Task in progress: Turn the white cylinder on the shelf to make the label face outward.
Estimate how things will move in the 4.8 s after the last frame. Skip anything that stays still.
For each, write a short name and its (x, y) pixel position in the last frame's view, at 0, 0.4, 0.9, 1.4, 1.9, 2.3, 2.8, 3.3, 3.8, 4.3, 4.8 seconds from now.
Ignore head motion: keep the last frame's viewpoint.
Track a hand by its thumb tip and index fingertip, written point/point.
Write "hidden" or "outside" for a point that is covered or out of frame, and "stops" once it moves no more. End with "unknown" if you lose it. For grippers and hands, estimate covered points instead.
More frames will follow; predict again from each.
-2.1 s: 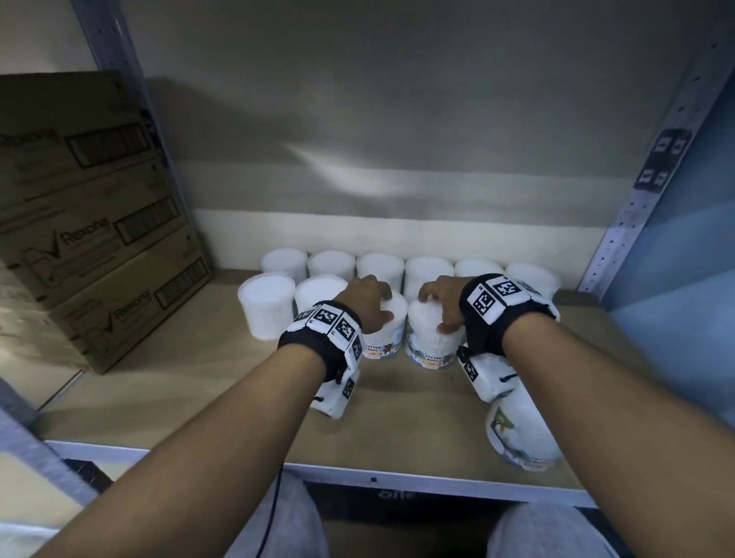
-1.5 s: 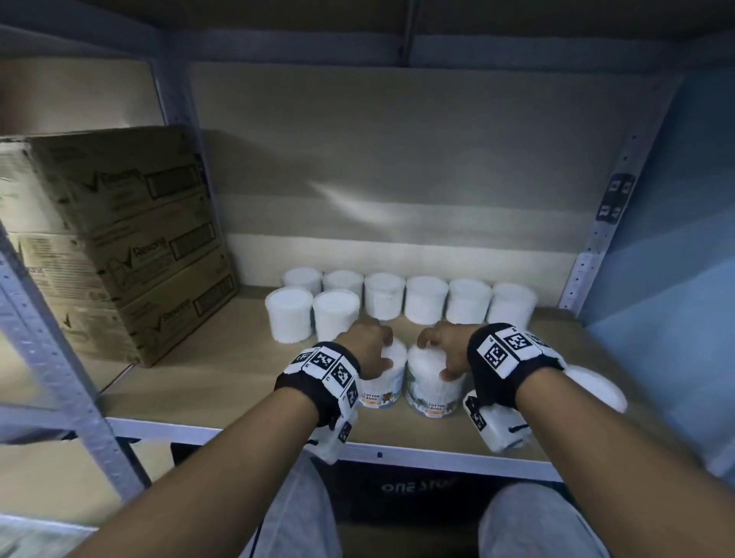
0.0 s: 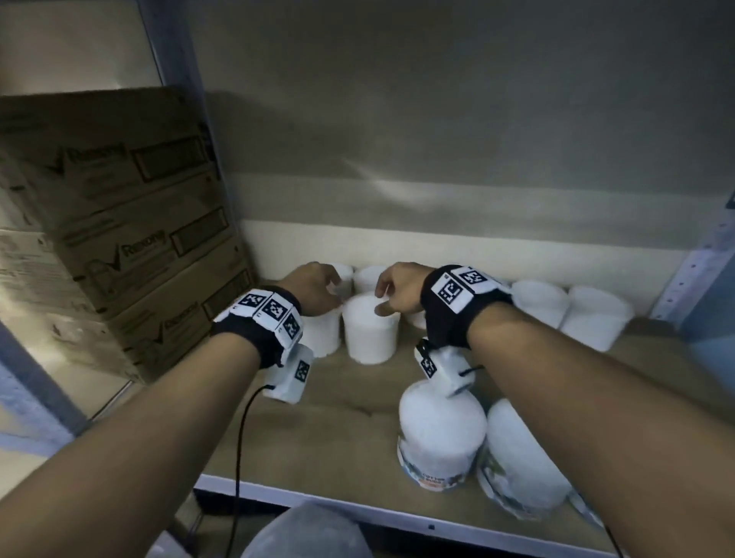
left hand: (342, 296)/(337, 278) (331, 306)/(326, 285) (330, 305)/(328, 284) (328, 308)/(327, 284) (328, 311)/(327, 289) (328, 312)/(326, 289) (327, 313)/(326, 291) (328, 313)/(327, 292) (326, 313)/(327, 291) (321, 302)/(329, 284) (334, 315)/(327, 294)
right hand: (375, 312)/(379, 299) (349, 330)/(360, 302) (370, 323)/(358, 300) (356, 326)/(361, 298) (380, 310)/(355, 294) (361, 328)/(358, 297) (353, 320)/(361, 294) (361, 323)/(363, 291) stops

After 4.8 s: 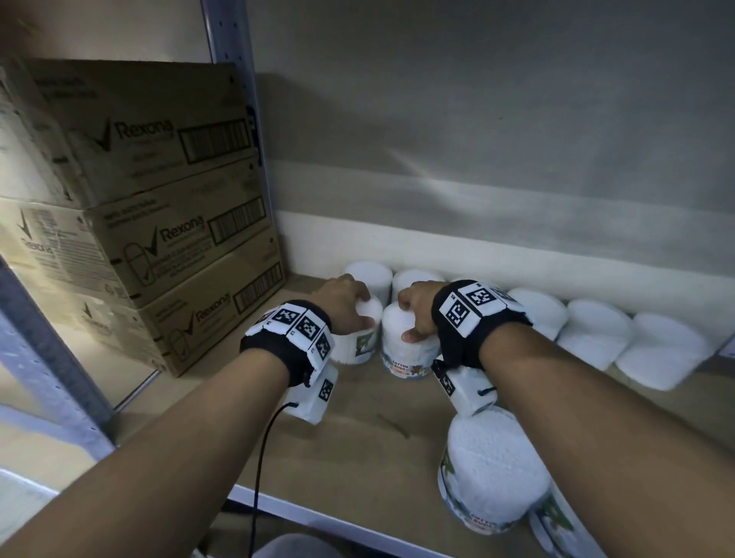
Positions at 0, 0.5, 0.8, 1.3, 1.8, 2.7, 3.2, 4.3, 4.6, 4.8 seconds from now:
white cylinder tub with label: (355, 333) (357, 330) (357, 331) (355, 331) (353, 331) (344, 352) (320, 404) (335, 374) stops
white cylinder tub with label: (409, 341) (408, 340) (408, 341) (408, 341) (407, 341) (402, 368) (392, 427) (385, 393) stops
left hand: (373, 321)/(366, 297) (373, 309)/(359, 286) (366, 316)/(365, 294) (371, 305)/(355, 287) (361, 315)/(368, 291) (351, 336)/(364, 307) (327, 393)/(342, 354) (431, 340)/(438, 309) (513, 328)/(507, 298) (568, 326)/(559, 297)
right hand: (402, 336)/(405, 303) (401, 339)/(404, 306) (401, 338)/(404, 306) (401, 339)/(404, 306) (399, 340)/(402, 305) (396, 367)/(393, 325) (382, 429)/(378, 372) (500, 355)/(500, 337) (594, 342)/(592, 328) (647, 341)/(645, 326)

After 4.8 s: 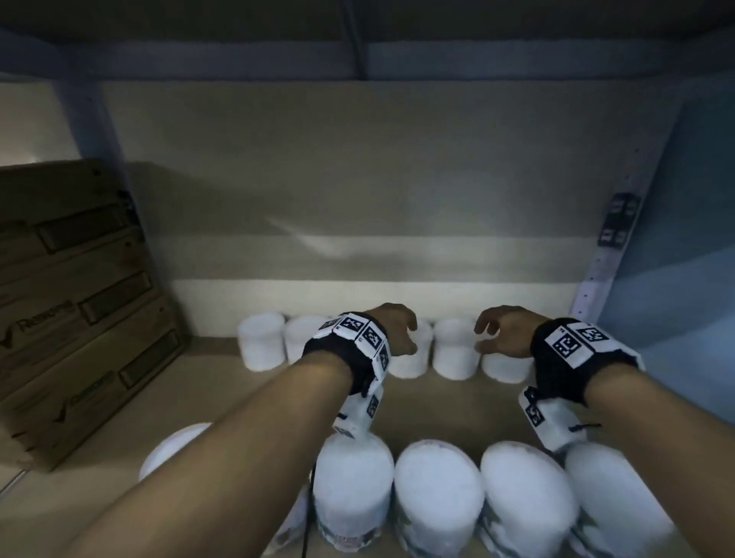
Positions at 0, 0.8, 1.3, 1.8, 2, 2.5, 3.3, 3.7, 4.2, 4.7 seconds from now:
white cylinder tub with label: (456, 349) (467, 352) stops
left hand: (415, 345)/(413, 322) (478, 337)/(468, 319) (478, 340)/(470, 321) stops
right hand: (474, 346)/(477, 334) (499, 345)/(508, 330) (515, 349)/(508, 331) (502, 337)/(512, 320) (509, 339)/(509, 320) (498, 341)/(513, 322) (510, 342)/(505, 321) (500, 336)/(512, 321) (510, 344)/(506, 319) (508, 340)/(510, 319)

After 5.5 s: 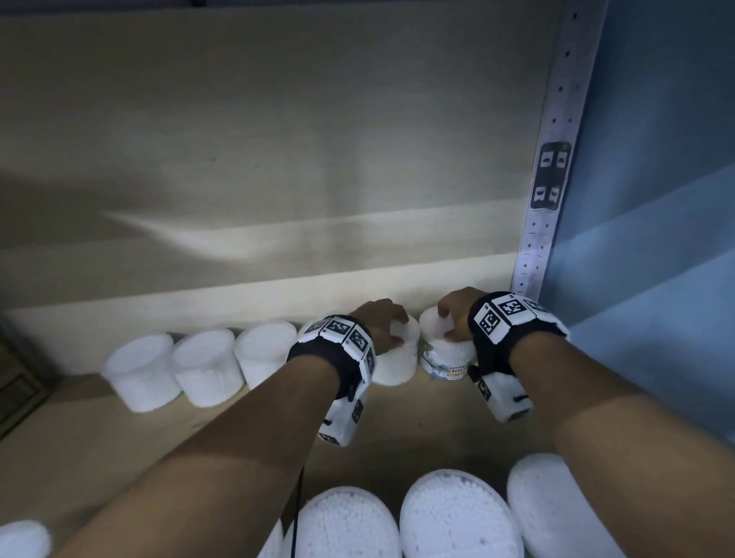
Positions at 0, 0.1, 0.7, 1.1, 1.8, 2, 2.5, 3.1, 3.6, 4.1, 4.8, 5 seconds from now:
white cylinder tub with label: (396, 353) (395, 353) (397, 351) (396, 351) (397, 351) (396, 351) (398, 349) (394, 347) (394, 348) (406, 385) (437, 440) (439, 443)
white cylinder tub with label: (447, 345) (446, 345) (445, 345) (446, 344) (447, 345) (447, 345) (446, 344) (446, 344) (447, 344) (461, 380) (503, 429) (505, 430)
left hand: (400, 340)/(405, 315) (396, 340)/(406, 315) (411, 326)/(387, 321) (402, 335)/(400, 309) (403, 334)/(398, 311) (384, 334)/(408, 314) (413, 332)/(389, 310) (396, 329)/(402, 308) (402, 333)/(398, 307) (404, 389)/(396, 356) (437, 450)/(428, 403) (440, 439)/(430, 398)
right hand: (444, 337)/(449, 318) (445, 337)/(450, 319) (438, 350)/(445, 320) (439, 347)/(447, 321) (441, 347)/(446, 320) (443, 345)/(447, 320) (442, 345)/(446, 319) (445, 345)/(448, 317) (447, 340)/(447, 312) (453, 379)/(449, 333) (498, 441)/(489, 390) (497, 437)/(489, 391)

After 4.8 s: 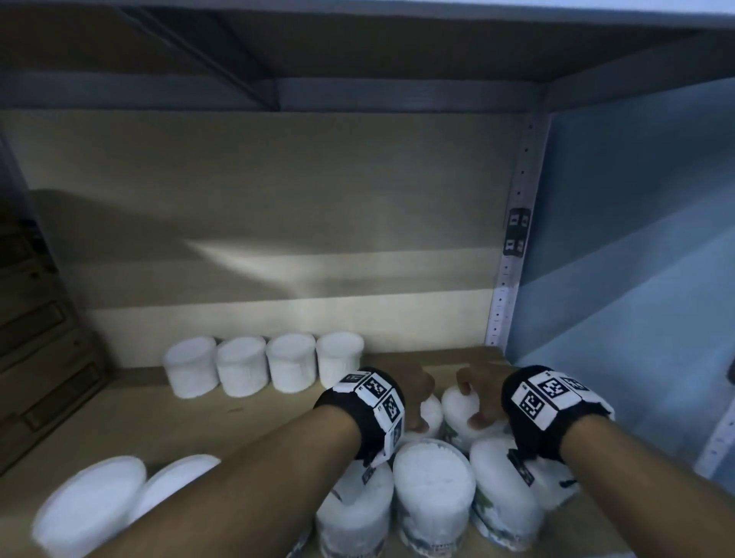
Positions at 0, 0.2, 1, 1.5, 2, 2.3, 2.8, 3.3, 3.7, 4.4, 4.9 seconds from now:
white cylinder tub with label: (423, 420) (423, 421) (388, 425) stops
white cylinder tub with label: (471, 416) (472, 416) (464, 433) hidden hidden hidden hidden hidden hidden hidden hidden
left hand: (422, 429)/(418, 398) (425, 421)/(419, 394) (307, 347)/(311, 328) (295, 348)/(296, 330) (299, 351)/(298, 334) stops
right hand: (468, 426)/(464, 392) (467, 423)/(464, 392) (362, 349)/(360, 341) (333, 349)/(339, 334) (329, 352)/(343, 335) (339, 356)/(336, 336) (333, 352)/(342, 335) (354, 346)/(334, 338) (329, 353)/(341, 333) (325, 347)/(341, 336) (346, 359)/(332, 342)

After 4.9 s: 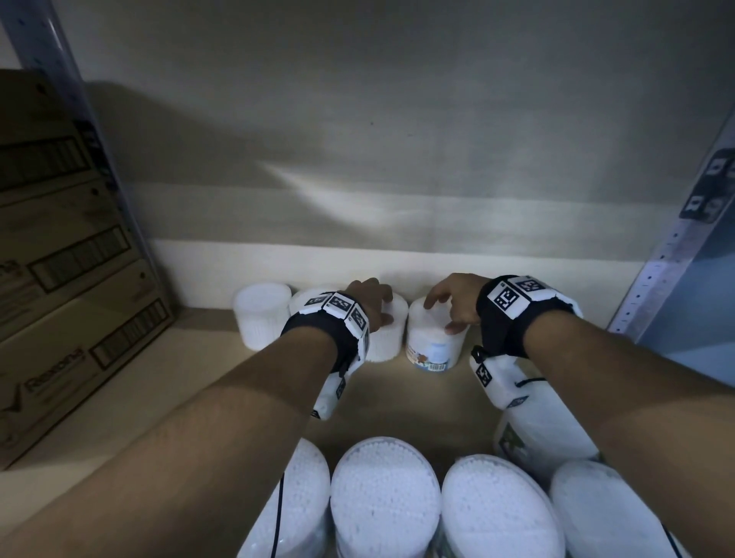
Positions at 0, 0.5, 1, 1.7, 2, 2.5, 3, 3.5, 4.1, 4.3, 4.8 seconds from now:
white cylinder tub with label: (386, 330) (386, 330) (385, 329) (382, 333) (382, 334) (387, 334) (386, 332) (383, 333) (384, 333) (384, 332) (388, 346)
white cylinder tub with label: (435, 335) (434, 334) (435, 335) (437, 338) (437, 337) (437, 338) (436, 337) (437, 337) (437, 337) (437, 337) (443, 352)
left hand: (390, 315)/(387, 297) (391, 316)/(388, 297) (391, 317)/(388, 298) (376, 323)/(394, 303) (374, 307)/(390, 291) (388, 317)/(393, 293) (399, 317)/(376, 297) (375, 311)/(395, 296) (386, 313)/(389, 290) (384, 313)/(392, 292) (388, 328)/(390, 305)
right hand: (451, 331)/(429, 306) (420, 325)/(440, 303) (455, 320)/(426, 302) (454, 320)/(426, 303) (453, 315)/(426, 304) (454, 318)/(427, 304) (454, 317)/(427, 303) (454, 319)/(428, 304) (454, 318)/(426, 305) (453, 317)/(427, 305) (456, 334)/(432, 315)

